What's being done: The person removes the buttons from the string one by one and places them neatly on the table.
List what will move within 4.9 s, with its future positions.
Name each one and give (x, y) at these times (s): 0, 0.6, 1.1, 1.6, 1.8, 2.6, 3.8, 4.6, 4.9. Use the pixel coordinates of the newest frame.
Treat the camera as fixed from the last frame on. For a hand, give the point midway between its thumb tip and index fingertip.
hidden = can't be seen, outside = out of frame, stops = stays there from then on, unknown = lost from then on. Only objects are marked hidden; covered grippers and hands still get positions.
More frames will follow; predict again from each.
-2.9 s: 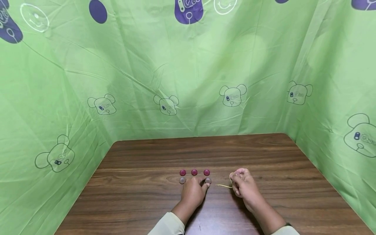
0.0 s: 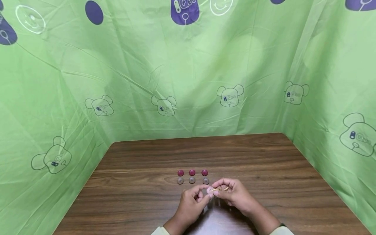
yellow string: (218, 189) (219, 189) (214, 185) (214, 181) (214, 180) (210, 179) (220, 178) stops
light pink button: (210, 190) (209, 189) (205, 187) (201, 184) (199, 183) (185, 182) (178, 184) (180, 187) (181, 188)
left hand: (212, 195) (210, 193) (207, 190) (202, 187) (200, 187) (186, 185) (177, 186) (181, 189) (181, 190)
right hand: (213, 193) (214, 192) (217, 188) (222, 182) stops

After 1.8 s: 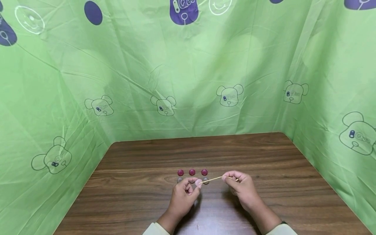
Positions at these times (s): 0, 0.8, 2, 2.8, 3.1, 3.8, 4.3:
light pink button: (199, 183) (185, 182) (178, 184) (180, 187) stops
left hand: (199, 186) (186, 185) (177, 186) (181, 189) stops

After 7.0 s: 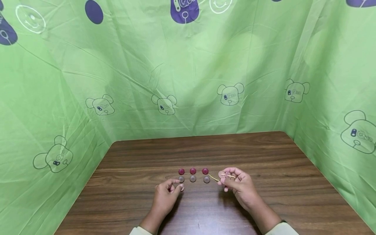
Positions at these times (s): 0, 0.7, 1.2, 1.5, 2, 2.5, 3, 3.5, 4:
yellow string: (217, 180) (215, 177) (215, 178) (213, 180) (218, 185) (219, 187) (219, 187) (219, 188) (215, 187)
light pink button: (222, 174) (219, 176) (218, 178) (216, 180) (213, 186) (211, 188) stops
light pink button: (229, 175) (227, 177) (226, 178) (224, 180) (221, 184) (219, 187) (219, 186) (219, 188) hidden
left hand: (181, 186) (186, 187) (201, 188) (206, 186) (210, 189) stops
right hand: (222, 178) (219, 180) (217, 182) (216, 184) (213, 189) (213, 192) stops

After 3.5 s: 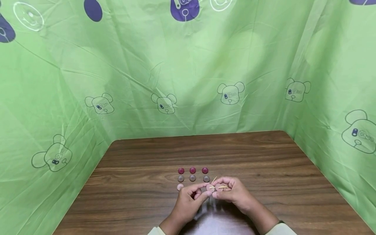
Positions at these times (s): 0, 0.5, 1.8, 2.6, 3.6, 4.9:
yellow string: (219, 187) (215, 186) (212, 181) (211, 178) (213, 176) (228, 177)
light pink button: (210, 188) (209, 187) (201, 183) (194, 182) stops
left hand: (209, 191) (209, 191) (200, 187) (193, 186) stops
right hand: (212, 193) (213, 192) (220, 185) (224, 178) (231, 174) (242, 167)

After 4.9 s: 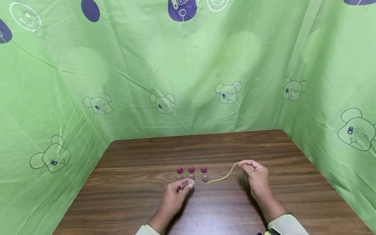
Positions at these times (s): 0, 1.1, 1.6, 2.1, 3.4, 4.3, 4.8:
yellow string: (226, 176) (227, 175) (227, 175) (227, 175) (224, 182) (218, 186) (217, 192)
left hand: (191, 184) (193, 188) (192, 189) (191, 188) (192, 185) (209, 192) (211, 196)
right hand: (240, 166) (240, 166) (240, 166) (238, 167) (226, 177) (215, 194) (213, 200)

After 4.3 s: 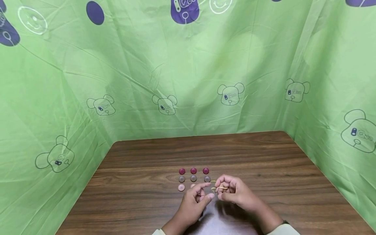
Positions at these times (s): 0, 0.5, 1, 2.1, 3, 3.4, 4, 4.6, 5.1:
right hand: (218, 195) (215, 201) (214, 203) (212, 198) (213, 195) (212, 194) (212, 193) (212, 194) (217, 187)

